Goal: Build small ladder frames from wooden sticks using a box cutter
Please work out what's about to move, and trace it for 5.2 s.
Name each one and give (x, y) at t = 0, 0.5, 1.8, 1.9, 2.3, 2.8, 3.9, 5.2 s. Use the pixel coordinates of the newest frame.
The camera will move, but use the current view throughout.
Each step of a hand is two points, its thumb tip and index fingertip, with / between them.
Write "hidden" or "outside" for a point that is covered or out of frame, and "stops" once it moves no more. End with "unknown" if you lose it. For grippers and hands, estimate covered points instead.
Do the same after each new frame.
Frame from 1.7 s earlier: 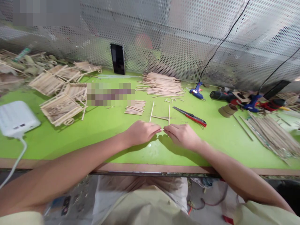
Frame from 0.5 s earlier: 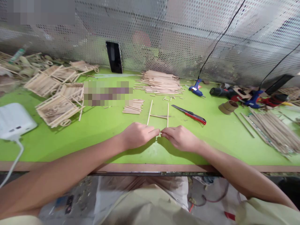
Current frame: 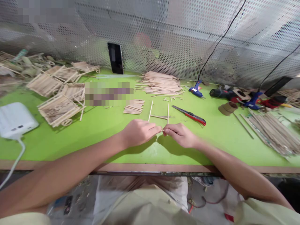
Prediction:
H-shaped wooden stick frame: (159, 117) (159, 117) (160, 117) (160, 117) (163, 118) (164, 120) stops
short wooden stick: (162, 130) hidden (156, 126) (156, 126) (155, 126) (155, 128) (156, 131) (159, 141)
short wooden stick: hidden hidden (161, 126) (160, 126) (158, 124) hidden (160, 134) (159, 143)
left hand: (157, 131)/(158, 130) (147, 114)/(148, 117) (151, 121)/(152, 119) (152, 122)/(153, 119) (154, 125)/(156, 118) (154, 126)/(156, 120) (153, 125)/(157, 121) (157, 129)/(157, 126)
right hand: (164, 129)/(164, 137) (171, 120)/(168, 122) (161, 134)/(157, 130) (160, 136)/(156, 131) (160, 137)/(154, 131) (160, 136)/(154, 131) (161, 133)/(156, 134) (161, 140)/(162, 141)

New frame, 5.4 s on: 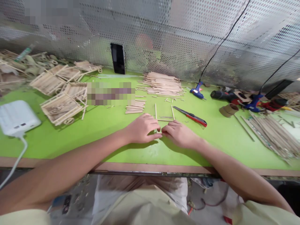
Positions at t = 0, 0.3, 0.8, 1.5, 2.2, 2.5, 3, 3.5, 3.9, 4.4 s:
left hand: (163, 136)/(157, 133) (154, 121)/(150, 123) (135, 104)/(133, 104) (142, 93)/(141, 94) (137, 85)/(139, 92) (129, 80)/(139, 87) (129, 77)/(142, 87) (125, 81)/(138, 87) (126, 83)/(138, 89) (150, 105)/(147, 99)
right hand: (162, 133)/(162, 135) (166, 129)/(164, 124) (168, 127)/(165, 123) (167, 129)/(164, 129) (166, 130)/(164, 132) stops

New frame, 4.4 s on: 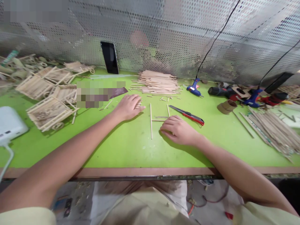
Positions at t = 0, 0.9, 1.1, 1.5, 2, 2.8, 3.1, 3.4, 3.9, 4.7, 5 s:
bunch of short wooden sticks: (133, 108) (133, 109) hidden hidden hidden (128, 105) (127, 105) (128, 106) (130, 106) stops
left hand: (144, 106)/(142, 99) (143, 104)/(135, 111) (145, 110)/(134, 113) (144, 109)/(136, 113) (141, 105)/(135, 112) (133, 93)/(131, 104) (131, 92)/(129, 102) (131, 94)/(127, 102) (135, 97)/(134, 97) (131, 95)/(131, 95) (132, 95)/(132, 96)
right hand: (162, 131)/(160, 133) (161, 131)/(159, 133) (161, 132)/(159, 133) (161, 132)/(159, 133) (161, 132)/(159, 134) (162, 133)/(159, 134) (162, 132)/(159, 134) (162, 132)/(158, 131) (173, 94)/(173, 94) (155, 90)/(155, 91) (158, 92)/(158, 92)

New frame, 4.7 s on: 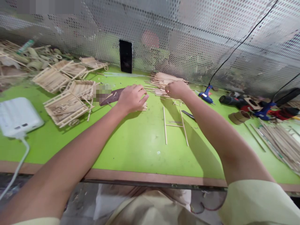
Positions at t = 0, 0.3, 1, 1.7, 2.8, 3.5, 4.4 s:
long wooden stick: hidden hidden hidden (184, 111) (161, 107) (147, 58) (141, 76)
left hand: (148, 96)/(145, 96) (149, 96)/(146, 97) (149, 98)/(147, 97) (151, 100)/(148, 101) (155, 107)/(153, 108) (128, 91)/(132, 89) (139, 97)/(139, 98)
right hand: (169, 92)/(168, 93) (171, 95)/(170, 95) (182, 83)/(179, 84) (189, 99)/(191, 92) (162, 107)/(159, 108) (136, 60)/(144, 76) (137, 88)/(140, 91)

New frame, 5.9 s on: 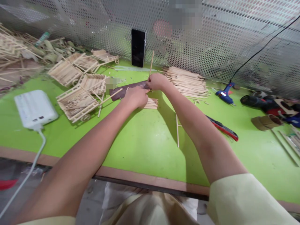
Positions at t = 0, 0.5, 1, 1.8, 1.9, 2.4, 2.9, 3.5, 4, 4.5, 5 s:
long wooden stick: (151, 69) (181, 81) (242, 107) (227, 120) (223, 123) (202, 157) (185, 156) (181, 156) (181, 155) (180, 152) (179, 150)
left hand: (146, 96)/(150, 90) (149, 92)/(151, 85) (167, 98)/(162, 100) (168, 97)/(166, 98) (168, 96)/(170, 95) (175, 134)/(177, 129) (174, 134)/(177, 129) (174, 134)/(178, 128) (174, 136)/(177, 127) (174, 142)/(179, 124) (178, 144)/(176, 118)

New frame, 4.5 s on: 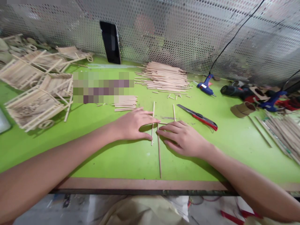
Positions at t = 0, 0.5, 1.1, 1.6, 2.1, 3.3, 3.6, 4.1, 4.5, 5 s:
H-shaped wooden stick frame: (164, 124) (164, 123) (165, 123) (166, 129) stops
long wooden stick: (159, 151) (158, 148) (156, 149) (151, 158) (153, 158) (153, 158) (153, 155) (154, 156) stops
left hand: (154, 141)/(159, 121) (157, 142)/(157, 116) (159, 144)/(158, 117) (159, 146)/(158, 121) (160, 145)/(159, 120) (161, 145)/(159, 122) (159, 146)/(158, 123) (160, 146)/(159, 123) (162, 143)/(158, 123) (163, 143)/(158, 123)

